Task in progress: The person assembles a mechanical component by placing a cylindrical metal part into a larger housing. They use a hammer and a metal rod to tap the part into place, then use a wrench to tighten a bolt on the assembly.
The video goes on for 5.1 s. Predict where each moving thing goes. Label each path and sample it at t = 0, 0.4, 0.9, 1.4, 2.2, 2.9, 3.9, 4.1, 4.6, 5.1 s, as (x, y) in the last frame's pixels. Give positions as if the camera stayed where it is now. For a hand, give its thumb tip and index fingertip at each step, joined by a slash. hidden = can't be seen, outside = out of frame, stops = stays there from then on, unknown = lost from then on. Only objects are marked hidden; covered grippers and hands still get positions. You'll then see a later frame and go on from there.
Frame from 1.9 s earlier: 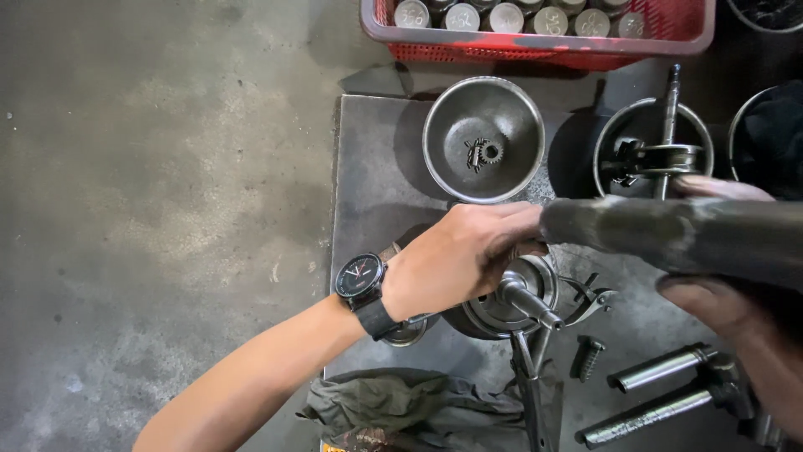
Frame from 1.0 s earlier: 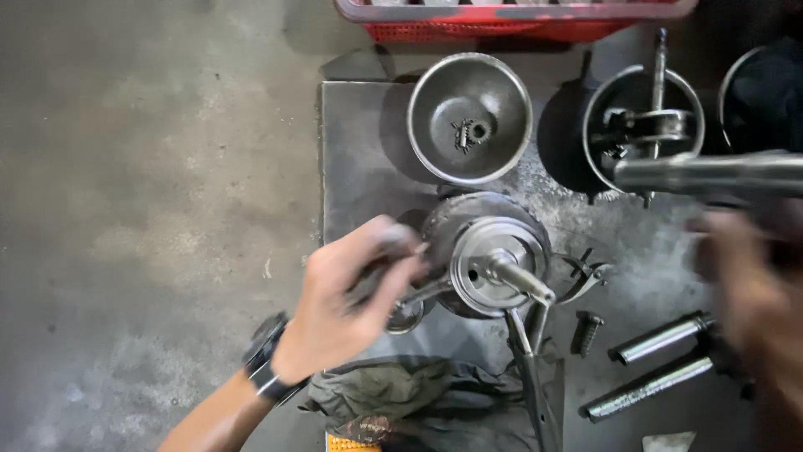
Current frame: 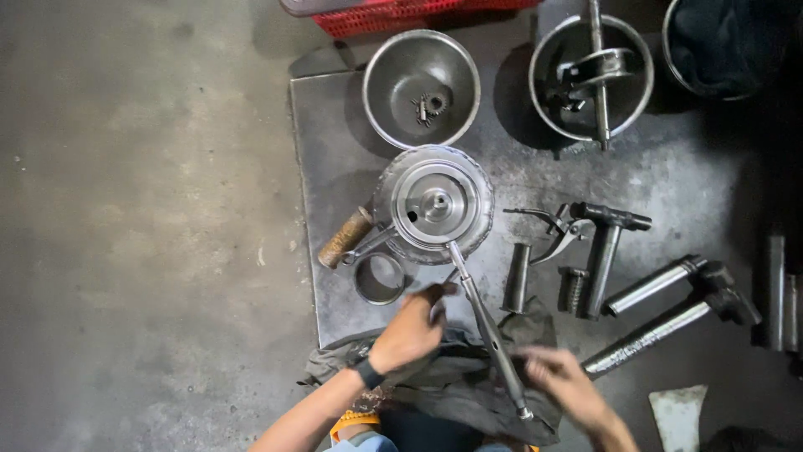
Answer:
thin metal punch rod: (444, 285) (424, 303) stops
large locking clamp pliers: (491, 333) (489, 330) (488, 332) (487, 332) (481, 320) (530, 330) (488, 321) (484, 322) (486, 324) (491, 328)
round crankshaft assembly with connecting rod: (434, 203) (434, 203) (434, 203) (434, 203) (434, 203) (420, 227) (418, 216) stops
left hand: (452, 317)/(453, 293) (511, 322)/(494, 315) (508, 326)/(491, 312) (508, 321)/(487, 304) (508, 333)/(479, 295) (433, 284)/(426, 186) (434, 282)/(428, 180) (434, 281)/(428, 179) (434, 282)/(429, 179) (417, 248)/(417, 170)
right hand: (529, 360)/(514, 350) (524, 381)/(519, 358) (515, 363)/(511, 346) (523, 400)/(518, 385) (498, 360)/(485, 306) (542, 394)/(530, 335) (501, 378)/(495, 324) (491, 370)/(492, 324) (480, 364)/(500, 345) (496, 388)/(508, 333)

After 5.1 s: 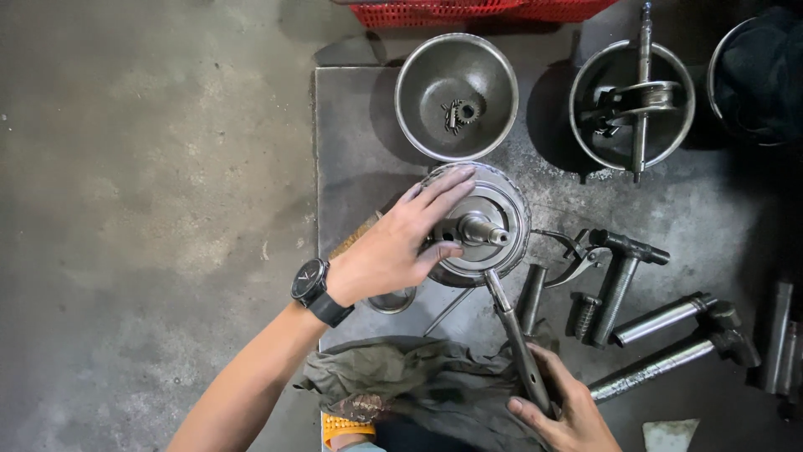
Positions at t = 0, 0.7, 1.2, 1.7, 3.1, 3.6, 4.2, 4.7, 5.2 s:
steel T-shaped hammer: (624, 269) (624, 269) (624, 269) (678, 265) hidden hidden (652, 396) (649, 322) (604, 333)
thin metal punch rod: (449, 310) (455, 299) (419, 336) (362, 235) (452, 212) (455, 213) (389, 173) (436, 177) (446, 188)
left hand: (461, 257)/(473, 175) (450, 304)/(445, 298) (417, 362)/(415, 343) (377, 239)/(386, 219) (433, 225)/(465, 194) (425, 236)/(466, 201) (411, 204)/(428, 185) (451, 194)/(461, 175) (455, 204)/(462, 180)
right hand: (511, 403)/(525, 347) (598, 329)/(572, 319) (615, 269)/(626, 266) (664, 268)/(679, 272) unknown

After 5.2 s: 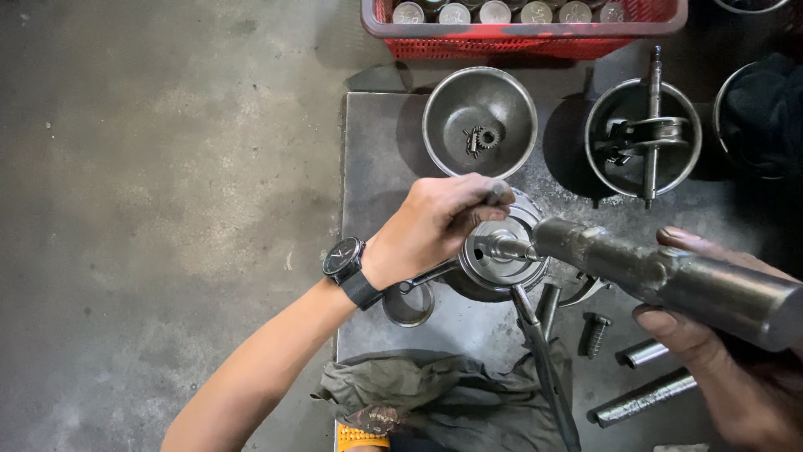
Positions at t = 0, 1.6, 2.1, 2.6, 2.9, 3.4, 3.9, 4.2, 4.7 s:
steel T-shaped hammer: (678, 279) hidden (652, 275) (643, 264) (697, 263) (700, 271) (688, 273) (576, 268) (613, 262)
thin metal punch rod: (492, 200) (458, 213) (486, 230) (493, 230) (462, 215) (469, 205) (480, 214) (476, 220) (485, 226)
left hand: (496, 215)/(505, 195) (469, 229)/(484, 214) (485, 243)/(491, 224) (482, 242)/(490, 226) (463, 230)/(484, 211) (468, 219)/(484, 203) (473, 226)/(488, 212) (459, 241)/(489, 214) (466, 240)/(492, 215)

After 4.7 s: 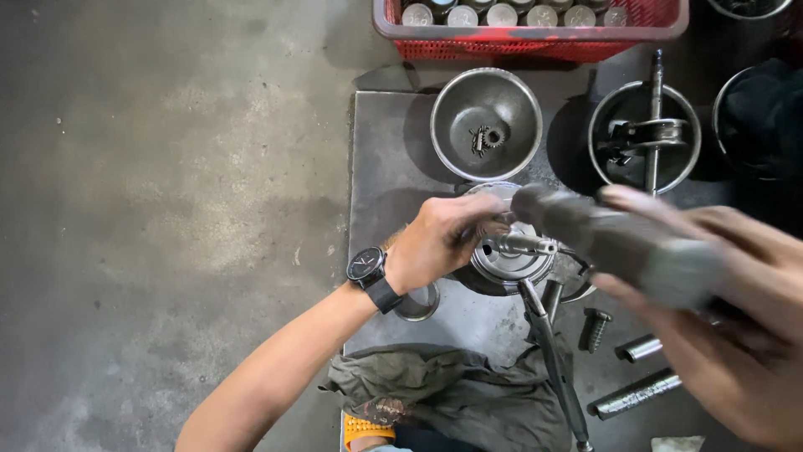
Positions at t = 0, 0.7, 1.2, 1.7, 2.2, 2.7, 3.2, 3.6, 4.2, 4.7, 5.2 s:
steel T-shaped hammer: (627, 249) (629, 257) (586, 249) (654, 241) (668, 251) (645, 260) (642, 249) (644, 260) (643, 265) (635, 236) (673, 239)
thin metal punch rod: (498, 218) (488, 210) (489, 213) (498, 216) (494, 217) (495, 221) (497, 226) (489, 219) (502, 196) (499, 210) (503, 204)
left hand: (479, 232)/(506, 207) (496, 223)/(504, 207) (484, 226)/(509, 198) (484, 235)/(513, 213) (490, 230)/(503, 209) (481, 236)/(510, 209) (487, 238)/(505, 217) (492, 232)/(502, 215) (507, 212)/(510, 198) (501, 222)/(514, 202) (499, 218)/(510, 201)
right hand: (604, 288)/(608, 201) (622, 301)/(621, 209) (589, 292)/(584, 200) (619, 278)/(632, 207) (634, 284)/(651, 242) (618, 303)/(642, 217) (612, 288)/(622, 206) (622, 302)/(634, 218) (618, 305)/(630, 218) (618, 273)/(639, 202) (633, 273)/(658, 207)

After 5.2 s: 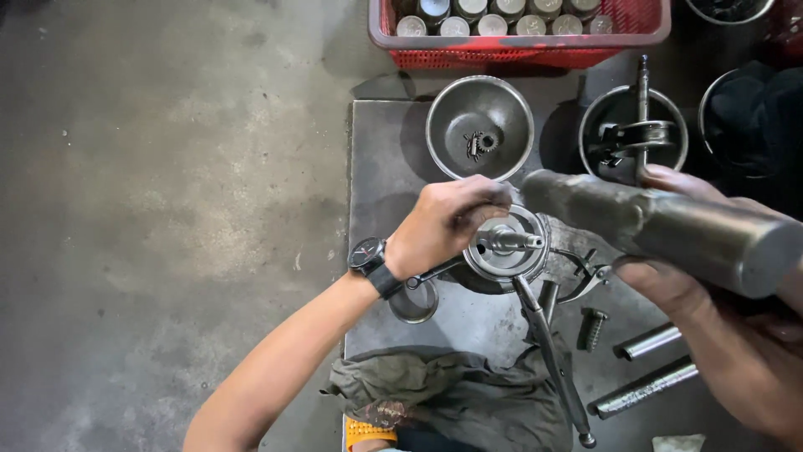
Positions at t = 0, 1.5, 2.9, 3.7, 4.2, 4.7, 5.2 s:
steel T-shaped hammer: (662, 229) outside outside outside (620, 268) (616, 255) (617, 259)
thin metal punch rod: (498, 201) (504, 243) (542, 249) (469, 162) (468, 324) (478, 318) (476, 322)
left hand: (495, 215)/(505, 197) (522, 259)/(537, 231) (546, 285)/(550, 258) (528, 251)/(514, 234) (469, 337)/(464, 324) (481, 369)/(475, 360) (563, 387)/(557, 368)
right hand: (625, 263)/(647, 199) (664, 315)/(692, 249) (644, 339)/(659, 241) (703, 312)/(728, 280) (600, 262)/(611, 245) (588, 274)/(594, 262) (553, 401)/(543, 384)

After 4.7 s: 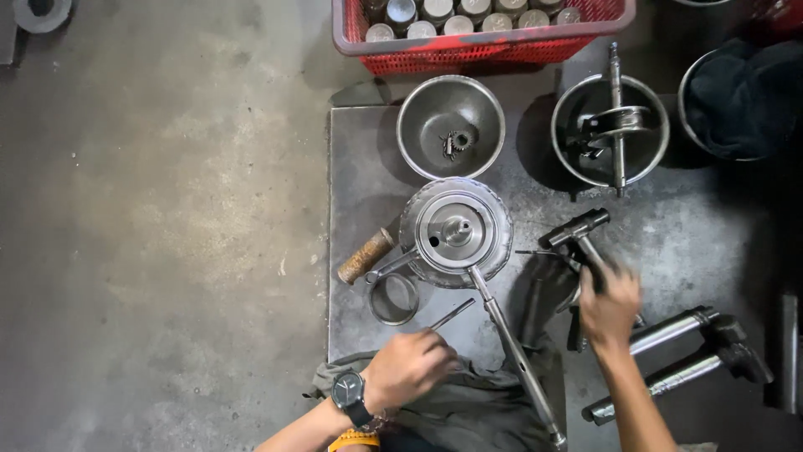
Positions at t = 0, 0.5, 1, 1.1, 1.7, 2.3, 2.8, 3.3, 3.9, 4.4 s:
large locking clamp pliers: (517, 357) (516, 361) (514, 357) (515, 357) (519, 349) (518, 348) (518, 347) (528, 378) (595, 351) (553, 343)
left hand: (456, 368)/(449, 359) (533, 385)/(527, 366) (528, 381)/(514, 371) (529, 382)/(518, 372) (440, 297)/(430, 272) (504, 393)/(510, 373) (446, 265)/(432, 185) (433, 253)/(410, 195) (602, 402)/(615, 368) (573, 391)/(583, 327)
right hand: (583, 274)/(590, 261) (550, 409)/(540, 391) (543, 400)/(531, 382) (540, 400)/(531, 382) (541, 392)/(526, 371) (542, 396)/(527, 371) (538, 389)/(524, 370) (548, 409)/(538, 393) (606, 387)/(611, 368) (551, 419)/(535, 396)

